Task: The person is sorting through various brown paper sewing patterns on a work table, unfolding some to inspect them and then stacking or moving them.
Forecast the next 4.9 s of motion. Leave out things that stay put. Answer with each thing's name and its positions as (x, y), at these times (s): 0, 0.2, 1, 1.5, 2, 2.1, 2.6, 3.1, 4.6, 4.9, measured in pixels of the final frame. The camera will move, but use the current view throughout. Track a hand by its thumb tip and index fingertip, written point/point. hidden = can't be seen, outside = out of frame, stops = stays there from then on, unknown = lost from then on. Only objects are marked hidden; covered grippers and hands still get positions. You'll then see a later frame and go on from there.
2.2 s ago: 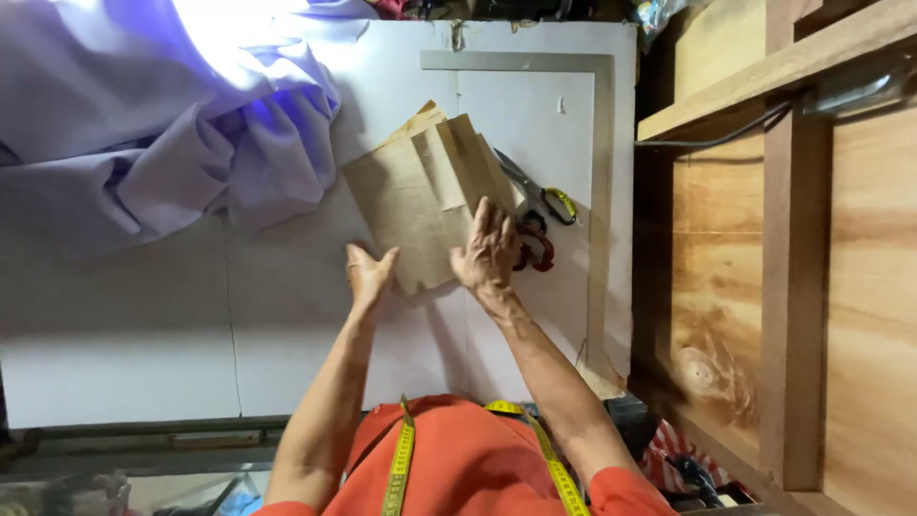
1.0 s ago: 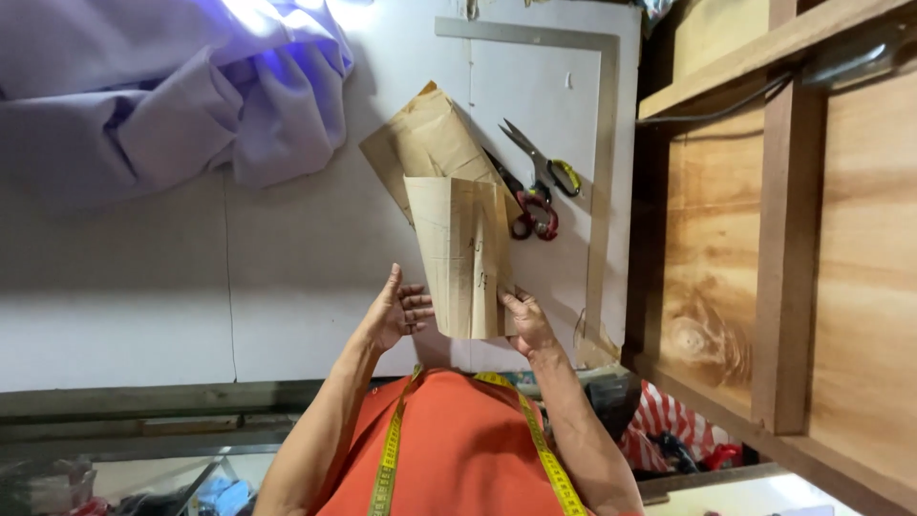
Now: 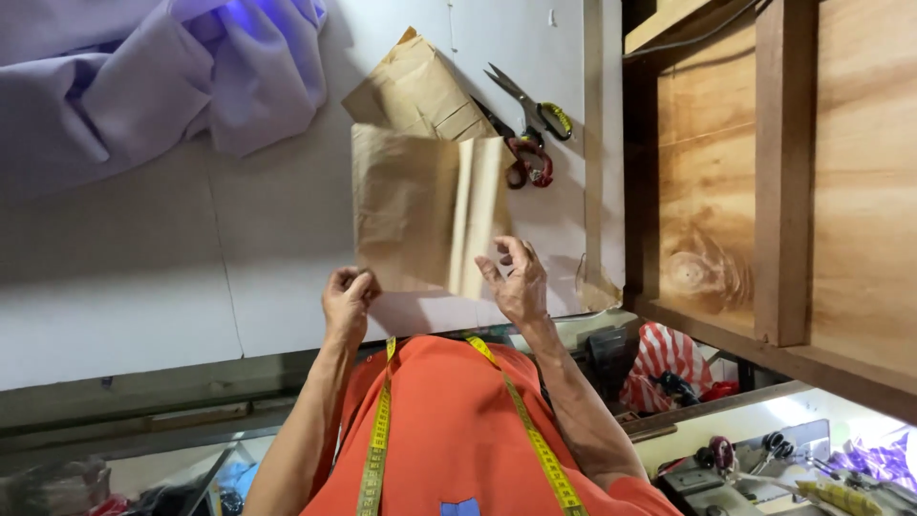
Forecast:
brown paper pattern marked 24 H 20: (427, 212) (401, 243) (361, 265) (371, 260) (363, 260) (360, 261) (362, 258) (349, 265) (317, 272) (299, 279)
brown paper pattern marked GAA-25: (415, 97) (415, 97) (415, 97) (415, 97) (415, 97) (415, 97) (415, 97) (415, 97) (415, 97) (411, 127)
left hand: (372, 276)/(359, 272) (342, 301)/(328, 298) (324, 301)/(292, 283) (282, 275)/(281, 270) (217, 280)/(201, 275) (243, 273)/(219, 262) (286, 275)/(254, 263) (194, 294)/(187, 290) (245, 291)/(213, 270) (282, 278)/(248, 255)
right hand: (478, 258)/(496, 243) (490, 263)/(509, 244) (428, 277)/(434, 274) (480, 265)/(491, 263) (516, 255)/(522, 255) (510, 256)/(517, 257) (516, 259)/(522, 262) (527, 259)/(535, 262) (436, 197)/(463, 168) (405, 159)/(424, 145)

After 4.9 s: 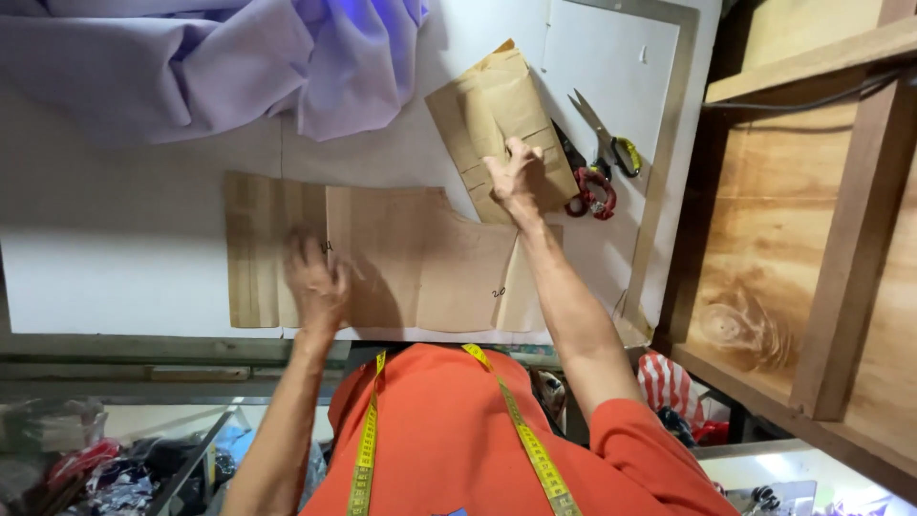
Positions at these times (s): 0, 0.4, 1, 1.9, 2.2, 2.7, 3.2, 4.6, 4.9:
brown paper pattern marked GAA-25: (500, 132) (547, 132) (622, 116) (811, 176) (624, 170) (421, 251) (409, 258) (412, 268) (413, 273)
left hand: (342, 259)/(315, 231) (405, 250)/(387, 219) (474, 210)/(464, 188) (556, 153)/(546, 170) (467, 153)/(470, 148) (291, 299)/(287, 300) (246, 282)/(255, 284) (285, 274)/(254, 261) (299, 268)/(282, 267)
right hand: (482, 162)/(502, 150) (615, 115)/(628, 122) (738, 97)/(770, 99) outside (806, 300)/(811, 296) (568, 266)/(573, 272) (561, 267)/(566, 269) (567, 287)/(578, 281) (570, 288)/(578, 286)

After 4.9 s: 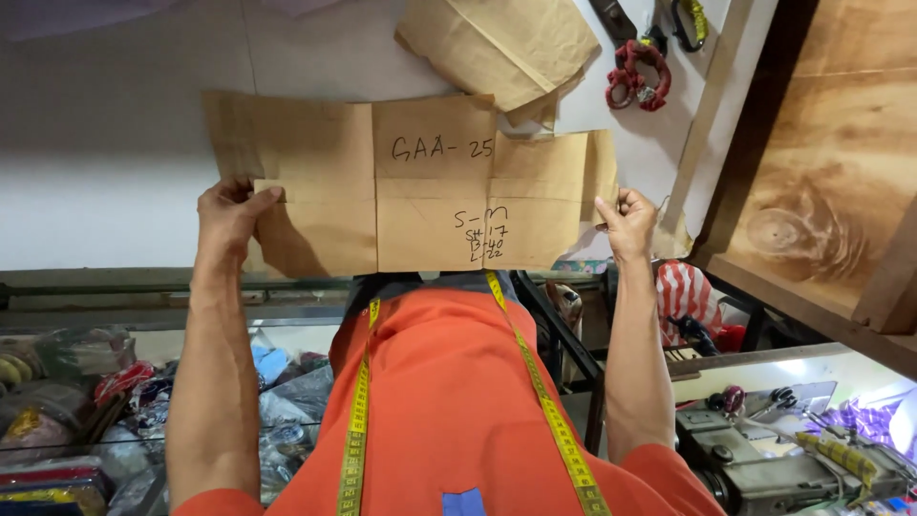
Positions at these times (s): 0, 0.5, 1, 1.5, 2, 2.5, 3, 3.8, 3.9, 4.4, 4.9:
brown paper pattern marked 24 H 20: (361, 187) (361, 187) (361, 187) (361, 187) (546, 188) (477, 183) (413, 179) (406, 177) stops
brown paper pattern marked GAA-25: (415, 186) (427, 193) (429, 184) outside outside stops
wrinkled brown paper sleeve pattern: (499, 43) (499, 43) (499, 43) (499, 43) (499, 43) (499, 43) outside outside outside (548, 83) (524, 95)
left hand: (282, 186)/(263, 186) (285, 197)/(268, 207) (223, 183)/(217, 183) outside (378, 130)/(370, 98) (357, 198)/(341, 151) (272, 181)/(264, 124) (358, 170)/(326, 125) (370, 151)/(341, 117) (510, 139)/(484, 125) (483, 164)/(482, 144)
right hand: (598, 196)/(607, 193) (599, 198)/(606, 198) (623, 195)/(632, 197) (702, 20)/(735, 10) (502, 219)/(518, 172) (456, 210)/(476, 157) (521, 85)/(528, 11) (689, 21)/(669, 28) (663, 47)/(654, 46) (576, 129)/(572, 140) (595, 118)/(593, 128)

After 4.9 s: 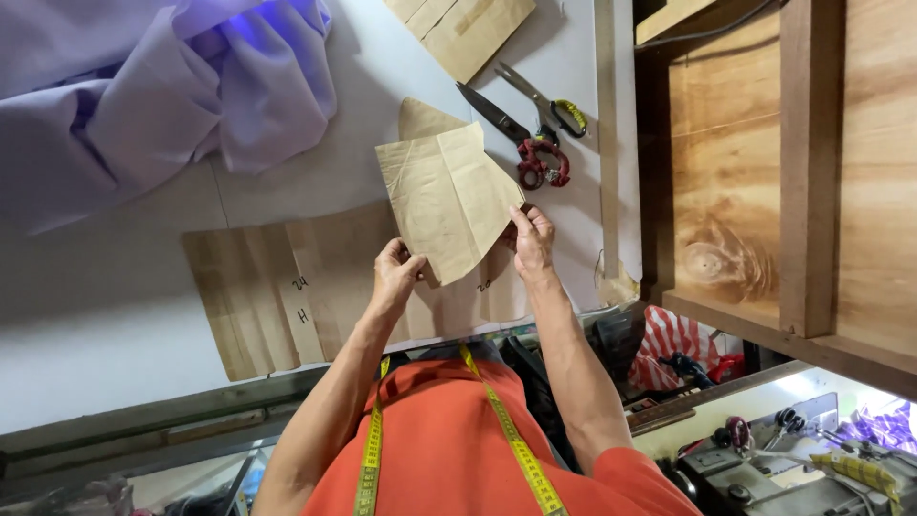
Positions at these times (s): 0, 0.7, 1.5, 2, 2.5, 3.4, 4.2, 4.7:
wrinkled brown paper sleeve pattern: (449, 201) (435, 203) (451, 203) (489, 227) (573, 178) (577, 126) (558, 101) (545, 96)
small curved brown paper pattern pieces: (424, 119) (424, 119) (424, 119) (424, 119) (488, 64) (448, 69) (441, 40) (436, 36)
left hand: (425, 260)/(421, 244) (431, 275)/(429, 259) (424, 248)/(431, 256) (476, 285)/(472, 271) (420, 150)/(406, 103) (402, 236)/(411, 211) (413, 174)/(394, 146) (407, 160)/(404, 150)
right hand: (515, 204)/(517, 212) (500, 188)/(501, 193) (513, 192)/(512, 195) (530, 228)/(538, 224) (606, 195)/(615, 192) (605, 151)/(616, 142) (590, 124)/(602, 114) (578, 119)/(588, 109)

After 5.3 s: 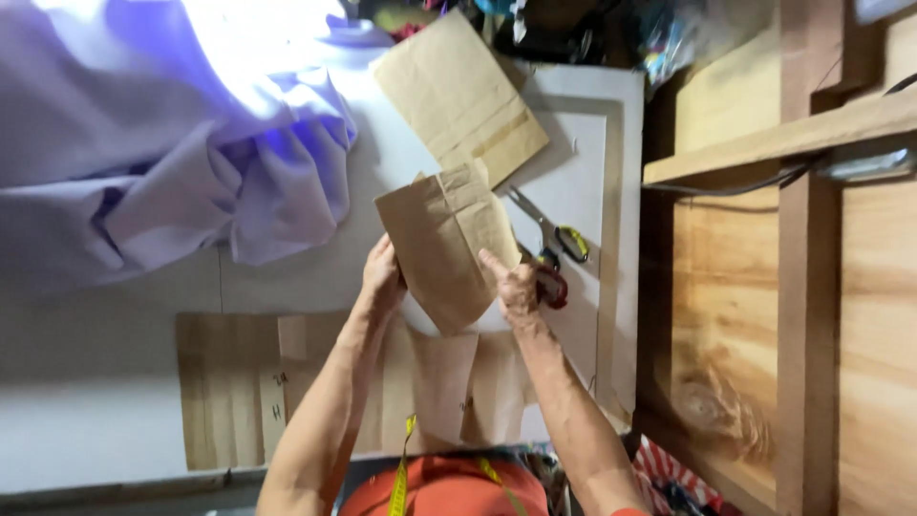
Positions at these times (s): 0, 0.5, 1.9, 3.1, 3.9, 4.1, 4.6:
brown paper pattern marked 24 H 20: (365, 390) (365, 390) (365, 390) (344, 384) (451, 398) (451, 389) (456, 384)
brown paper pattern marked GAA-25: (458, 97) (458, 97) (372, 176) (401, 254) stops
wrinkled brown paper sleeve pattern: (449, 247) (472, 132) (465, 131) hidden hidden hidden (477, 159)
left hand: (404, 233)/(411, 229) (362, 209)/(378, 211) (338, 142)/(333, 152) (233, 409)/(210, 410) (359, 400)/(356, 384) (387, 389)/(353, 368) (410, 380)/(385, 346)
right hand: (487, 256)/(502, 267) (498, 150)/(509, 149) (499, 151)/(507, 150) (478, 408)/(516, 374) (514, 399)/(516, 384) (514, 393)/(529, 378) (485, 386)/(530, 375)

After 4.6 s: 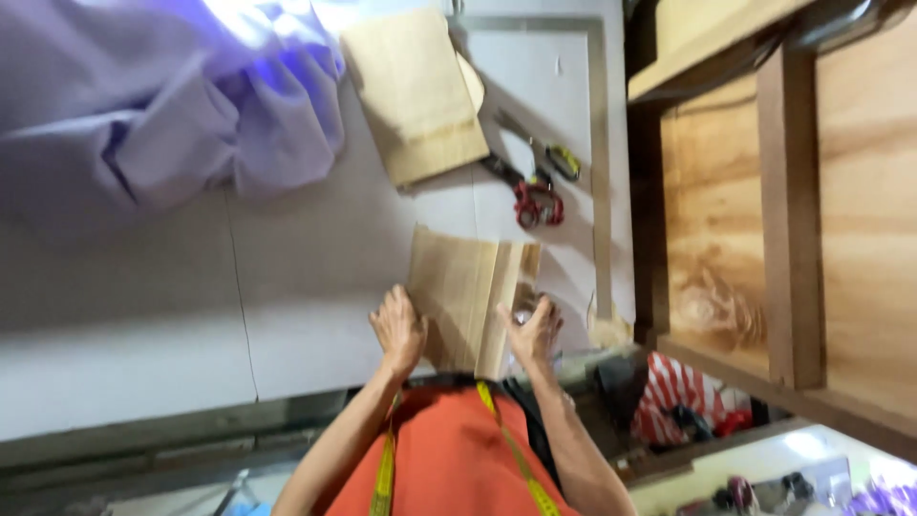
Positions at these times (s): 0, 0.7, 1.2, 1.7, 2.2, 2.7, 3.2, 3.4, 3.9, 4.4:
brown paper pattern marked 24 H 20: (470, 301) (477, 277) (477, 277) (477, 277) (477, 277) (477, 277) (477, 277) (483, 255) (448, 192) (422, 167)
brown paper pattern marked GAA-25: (415, 97) (409, 80) (395, 62) outside outside outside outside outside (591, 89) (597, 99)
left hand: (424, 315)/(398, 283) (414, 308)/(387, 278) (417, 309)/(395, 289) (415, 309)/(387, 280) (414, 309)/(389, 281) (419, 307)/(389, 277) (411, 295)/(386, 272) (412, 282)/(390, 274) (378, 220)/(356, 201) (342, 209)/(335, 207)
right hand: (498, 309)/(541, 297) (427, 109)/(484, 69) (431, 108)/(440, 118) (499, 83)/(518, 83) outside unknown

